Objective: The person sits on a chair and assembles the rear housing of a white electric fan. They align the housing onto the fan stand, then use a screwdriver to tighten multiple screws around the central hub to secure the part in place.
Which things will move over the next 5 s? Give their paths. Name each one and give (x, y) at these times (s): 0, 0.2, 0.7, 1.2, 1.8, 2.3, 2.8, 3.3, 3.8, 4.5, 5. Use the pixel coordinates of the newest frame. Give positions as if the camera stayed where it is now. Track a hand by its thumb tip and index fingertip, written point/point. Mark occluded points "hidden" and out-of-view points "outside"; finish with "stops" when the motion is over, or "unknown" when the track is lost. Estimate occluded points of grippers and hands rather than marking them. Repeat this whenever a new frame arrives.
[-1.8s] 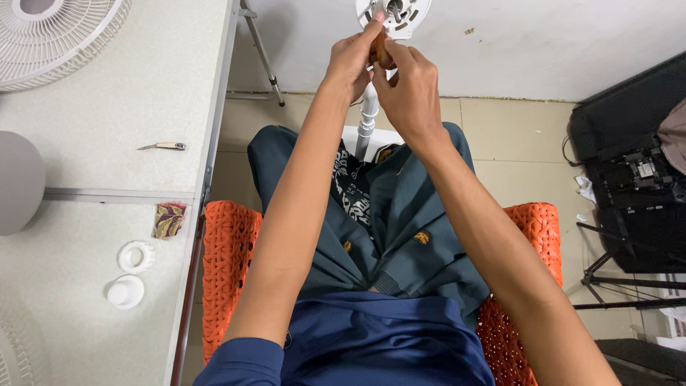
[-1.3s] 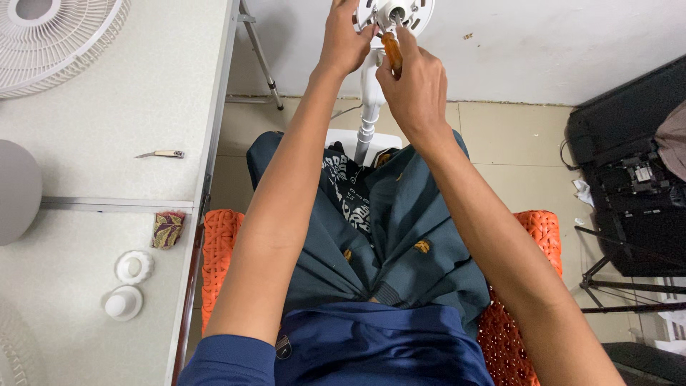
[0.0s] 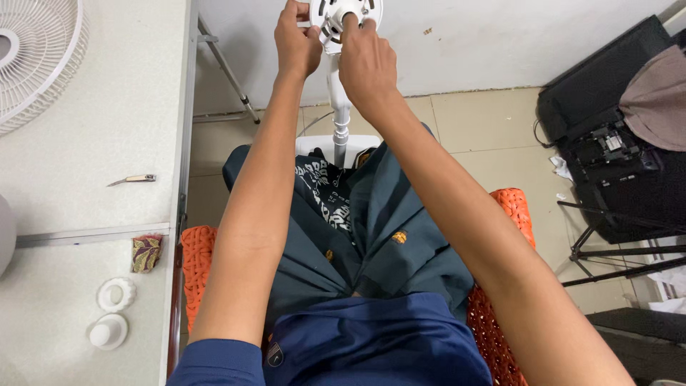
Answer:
round white fan motor housing: (346, 13) (358, 14) (361, 11) (360, 15) stops
left hand: (313, 28)/(309, 12) (325, 29)/(322, 14) (326, 30)/(323, 12) (324, 32)/(323, 15) (326, 33)/(322, 16) (321, 30)/(320, 15) (322, 34)/(318, 16) (325, 34)/(321, 17) (326, 32)/(322, 16) (326, 32)/(320, 21) (325, 34)/(322, 21)
right hand: (354, 54)/(358, 33) (348, 48)/(350, 46) (354, 52)/(364, 48) (354, 45)/(361, 37) (352, 52)/(357, 45) (348, 48)/(356, 40) (353, 53)/(362, 41) (359, 60)/(362, 48) (354, 57)/(361, 35) (350, 37)/(361, 45) (365, 57)/(364, 54)

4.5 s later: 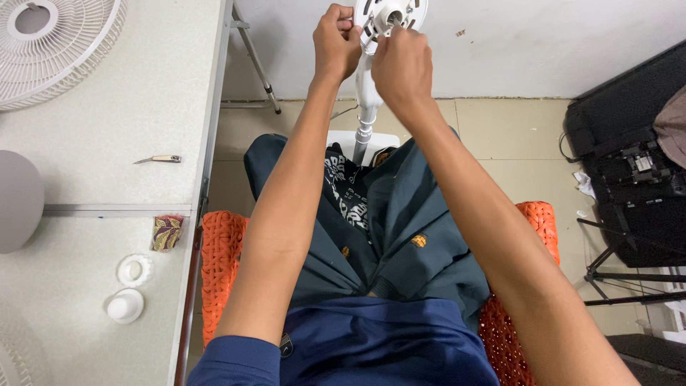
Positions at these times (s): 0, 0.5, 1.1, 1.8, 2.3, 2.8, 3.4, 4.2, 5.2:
right hand: (383, 34)/(393, 43) (396, 56)/(396, 53) (382, 39)/(393, 43) (389, 28)/(399, 43) (385, 38)/(393, 46) (387, 26)/(398, 38) (388, 33)/(400, 48) (388, 54)/(396, 34) (386, 46)/(394, 39)

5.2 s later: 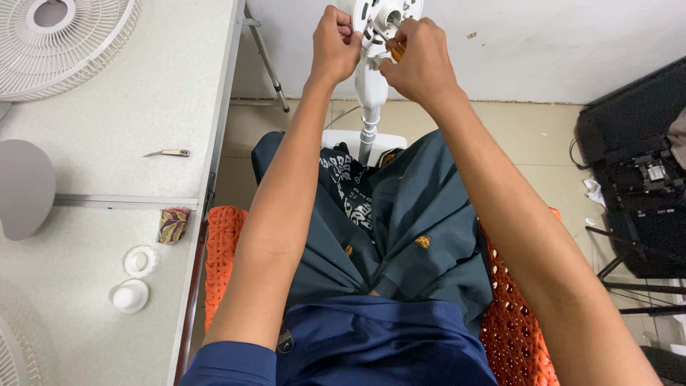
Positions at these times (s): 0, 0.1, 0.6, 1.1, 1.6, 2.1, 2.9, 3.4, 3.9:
left hand: (358, 33)/(347, 25) (359, 31)/(348, 21) (358, 30)/(347, 19) (358, 30)/(347, 21) (360, 32)/(348, 22) (357, 33)/(346, 20) (354, 35)/outside (357, 29)/(350, 3) (359, 29)/outside
right hand: (393, 47)/(401, 41) (399, 52)/(401, 43) (388, 49)/(400, 31) (394, 43)/(407, 36) (392, 42)/(404, 49) (393, 34)/(404, 47) (393, 44)/(406, 38) (394, 38)/(409, 59) (387, 51)/(397, 50)

